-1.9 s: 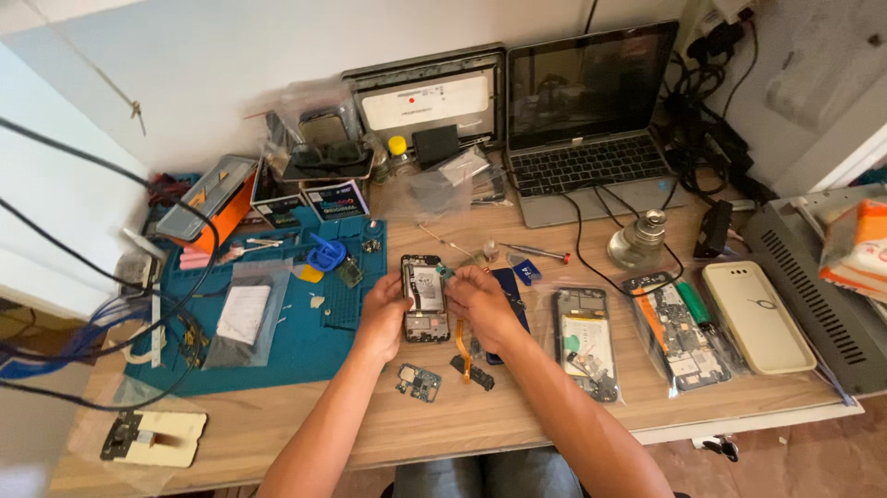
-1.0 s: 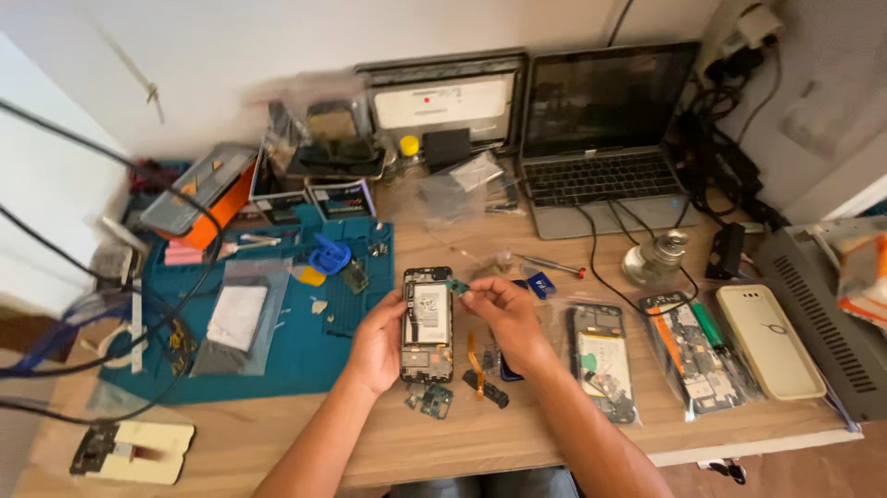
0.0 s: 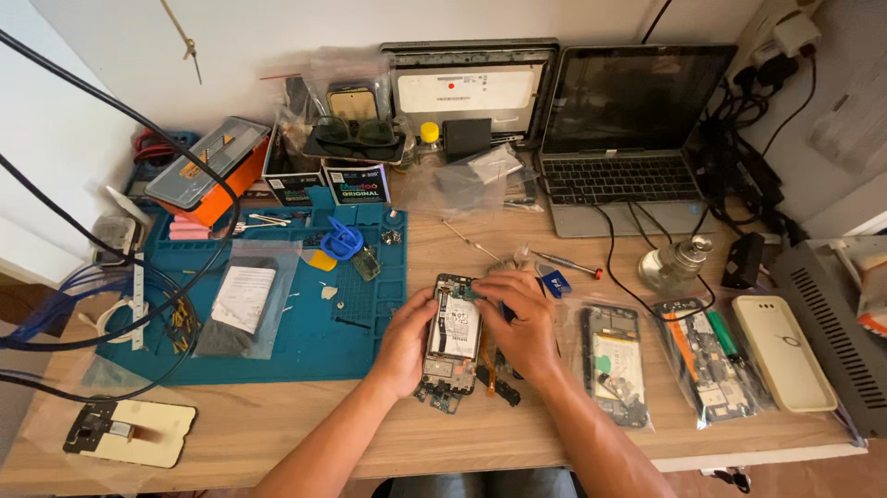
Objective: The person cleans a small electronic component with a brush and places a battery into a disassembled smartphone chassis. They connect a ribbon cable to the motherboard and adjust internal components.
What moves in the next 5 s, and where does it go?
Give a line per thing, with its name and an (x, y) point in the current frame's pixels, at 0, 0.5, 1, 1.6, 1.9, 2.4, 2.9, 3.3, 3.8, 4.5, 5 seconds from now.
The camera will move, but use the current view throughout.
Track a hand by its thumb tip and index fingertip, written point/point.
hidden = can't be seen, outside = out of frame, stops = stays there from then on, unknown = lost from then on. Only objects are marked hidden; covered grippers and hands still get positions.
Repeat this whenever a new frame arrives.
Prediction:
open smartphone chassis with white battery: (453, 333) (457, 335) (456, 337) (454, 338) (449, 334) (452, 334) (453, 338) (454, 344) (454, 347) stops
small green circuit board: (466, 289) (468, 291) (463, 294) (512, 262) (510, 262) (511, 265) (473, 288) (454, 294) stops
left hand: (435, 304)/(449, 289) (439, 305)/(453, 293) (438, 303)/(454, 290) (436, 300)/(447, 295) (439, 289)/(440, 279) (441, 289)/(442, 276) (434, 298)/(448, 292) (435, 300)/(450, 292) (445, 304)/(457, 299) (441, 305)/(455, 310) (436, 304)/(453, 298)
right hand: (481, 293)/(472, 283) (481, 296)/(475, 285) (474, 301)/(470, 294) (515, 272)/(521, 264) (518, 274)/(523, 264) (515, 276)/(520, 266) (486, 293)/(484, 280) (468, 300)/(465, 295) (472, 299)/(468, 294) (471, 305)/(468, 301) (471, 305)/(466, 301)

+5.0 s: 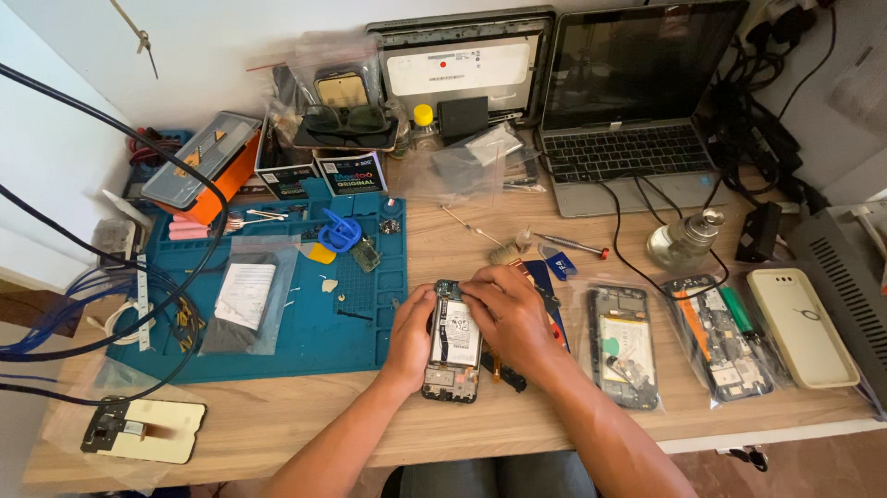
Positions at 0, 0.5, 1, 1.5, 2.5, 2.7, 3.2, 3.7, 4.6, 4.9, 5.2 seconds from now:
open smartphone chassis with white battery: (455, 342) (456, 343) (458, 344) (463, 347) (470, 350) (473, 346) (469, 341) stops
left hand: (433, 294)/(451, 287) (444, 302)/(461, 304) (440, 299)/(459, 299) (444, 299)/(470, 297) (447, 299)/(466, 291) (468, 320)/(464, 289) (455, 312)/(447, 298) (446, 305)/(443, 302) stops

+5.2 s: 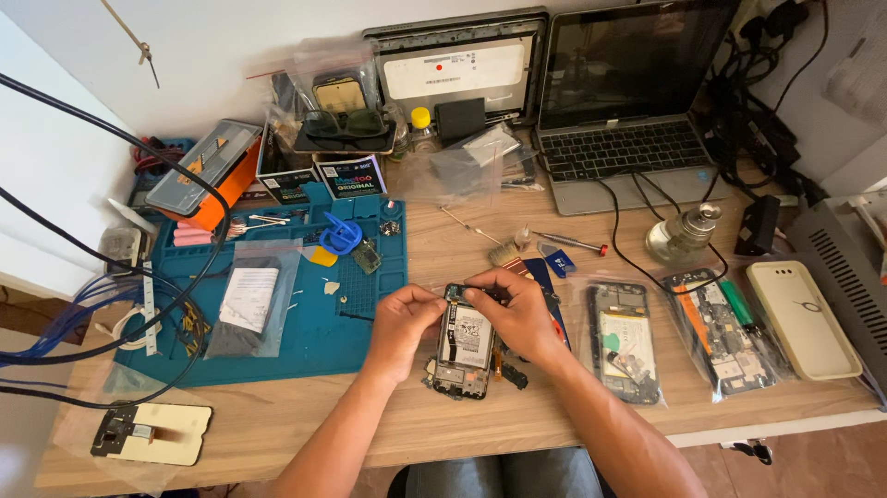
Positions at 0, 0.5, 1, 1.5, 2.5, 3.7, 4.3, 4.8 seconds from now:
open smartphone chassis with white battery: (466, 342) (466, 346) (472, 344) (480, 341) (489, 335) (486, 336) (482, 344) (475, 346)
small green circuit board: (459, 293) (457, 295) (462, 292) (468, 289) (477, 283) (473, 284) (466, 294) (461, 300)
left hand: (446, 303)/(444, 301) (449, 311)/(449, 289) (453, 318)/(454, 286) (457, 333)/(458, 286) (465, 346)/(464, 278) (461, 343)/(462, 279) (454, 335)/(457, 294) (444, 324)/(450, 318)
right hand: (467, 292)/(466, 282) (465, 294)/(464, 285) (472, 291)/(472, 280) (477, 287)/(477, 277) (487, 282)/(489, 273) (482, 282)/(485, 271) (475, 293)/(477, 280) (472, 298)/(470, 285)

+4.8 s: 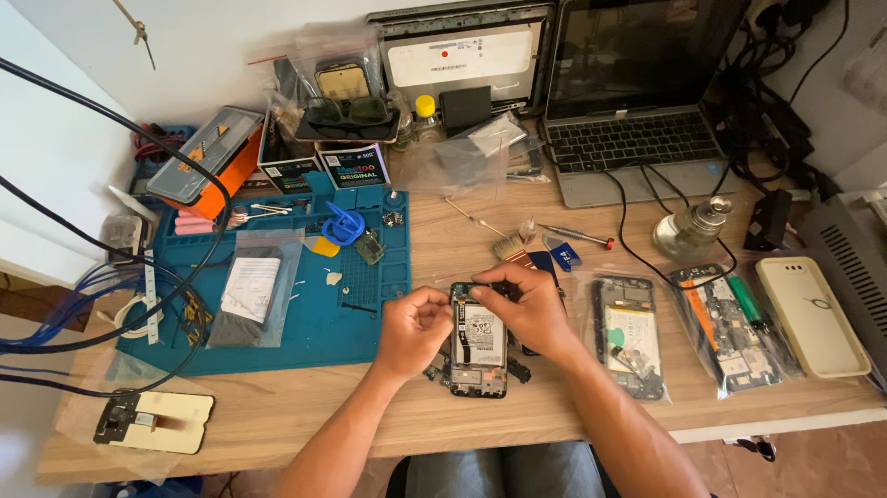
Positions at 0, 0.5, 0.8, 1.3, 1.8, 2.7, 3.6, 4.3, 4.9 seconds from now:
open smartphone chassis with white battery: (478, 339) (478, 344) (480, 340) (490, 330) (494, 326) (499, 321) (501, 317) (470, 349) (467, 349)
small green circuit board: (464, 292) (463, 296) (465, 289) (479, 277) (482, 272) (489, 269) (493, 264) (459, 296) (459, 296)
left hand: (447, 316)/(452, 310) (445, 311)/(452, 317) (449, 311)/(458, 306) (465, 330)/(473, 288) (468, 338)/(473, 286) (474, 343)/(486, 309) (473, 348)/(489, 302) (452, 299)/(458, 301) (449, 296)/(452, 306)
right hand: (476, 290)/(474, 277) (473, 292)/(471, 279) (477, 287)/(477, 275) (488, 275)/(491, 263) (493, 271)/(498, 257) (499, 265)/(504, 255) (503, 261)/(510, 250) (463, 297)/(465, 282) (470, 294)/(464, 284)

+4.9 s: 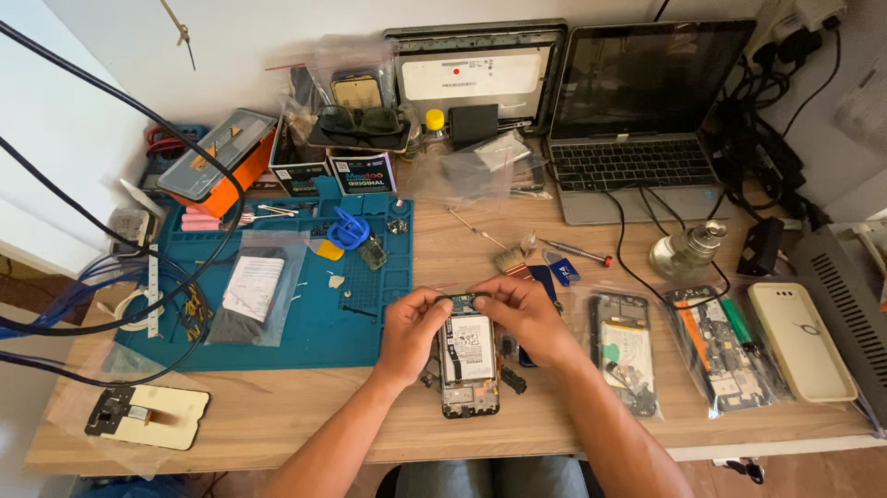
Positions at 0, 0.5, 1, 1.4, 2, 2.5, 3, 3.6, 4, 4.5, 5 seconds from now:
open smartphone chassis with white battery: (467, 356) (462, 353) (465, 358) (457, 346) (462, 348) (462, 351) (461, 350) (462, 348) (468, 336) (465, 337) (461, 334)
small green circuit board: (462, 303) (458, 307) (461, 314) (458, 313) (461, 308) (458, 302) (456, 303) (457, 299) (467, 287) (466, 287) (458, 283)
left hand: (452, 303)/(454, 313) (455, 311)/(460, 314) (456, 314)/(462, 316) (457, 316)/(458, 316) (455, 313)/(459, 314) (446, 300)/(468, 305) (457, 310)/(461, 305) (459, 308)/(460, 304) (475, 308)/(477, 305) (458, 297)/(466, 308) (452, 288)/(455, 298)
right hand: (472, 301)/(467, 292) (473, 304)/(462, 298) (470, 316)/(467, 309) (468, 318)/(465, 310) (479, 317)/(476, 314) (475, 310)/(470, 303) (473, 309)/(467, 302) (476, 295)/(462, 285) (484, 289)/(475, 284) (484, 287)/(473, 284) (485, 283)/(479, 271)

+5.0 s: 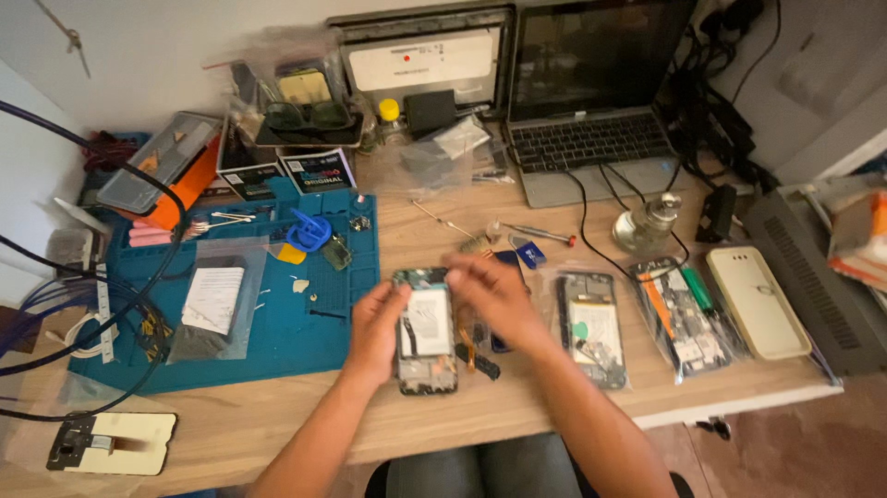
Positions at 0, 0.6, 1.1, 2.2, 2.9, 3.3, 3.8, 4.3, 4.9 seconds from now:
open smartphone chassis with white battery: (425, 331) (387, 308) (393, 311) (389, 309) (388, 312) (386, 312) (397, 315) (415, 323) (415, 321)
small green circuit board: (419, 279) (372, 261) (380, 262) (377, 262) (376, 264) (374, 265) (387, 265) (406, 274) (406, 273)
orange ribbon cable: (468, 347) (468, 347) (468, 347) (468, 347) (463, 317) (459, 315) (454, 311) (438, 317) (431, 314)
left hand: (414, 285)/(417, 295) (369, 269)/(368, 286) (380, 271)/(383, 282) (377, 267)/(382, 282) (373, 271)/(377, 287) (376, 271)/(381, 287) (379, 274)/(382, 292) (402, 280)/(399, 296) (404, 277)/(400, 296)
right hand: (446, 277)/(440, 265) (490, 290)/(489, 298) (526, 291)/(526, 291) (469, 331)/(451, 326) (459, 365)/(461, 361) (450, 345)/(453, 351) (452, 265)/(449, 249) (453, 284)/(449, 268) (453, 293)/(443, 275)

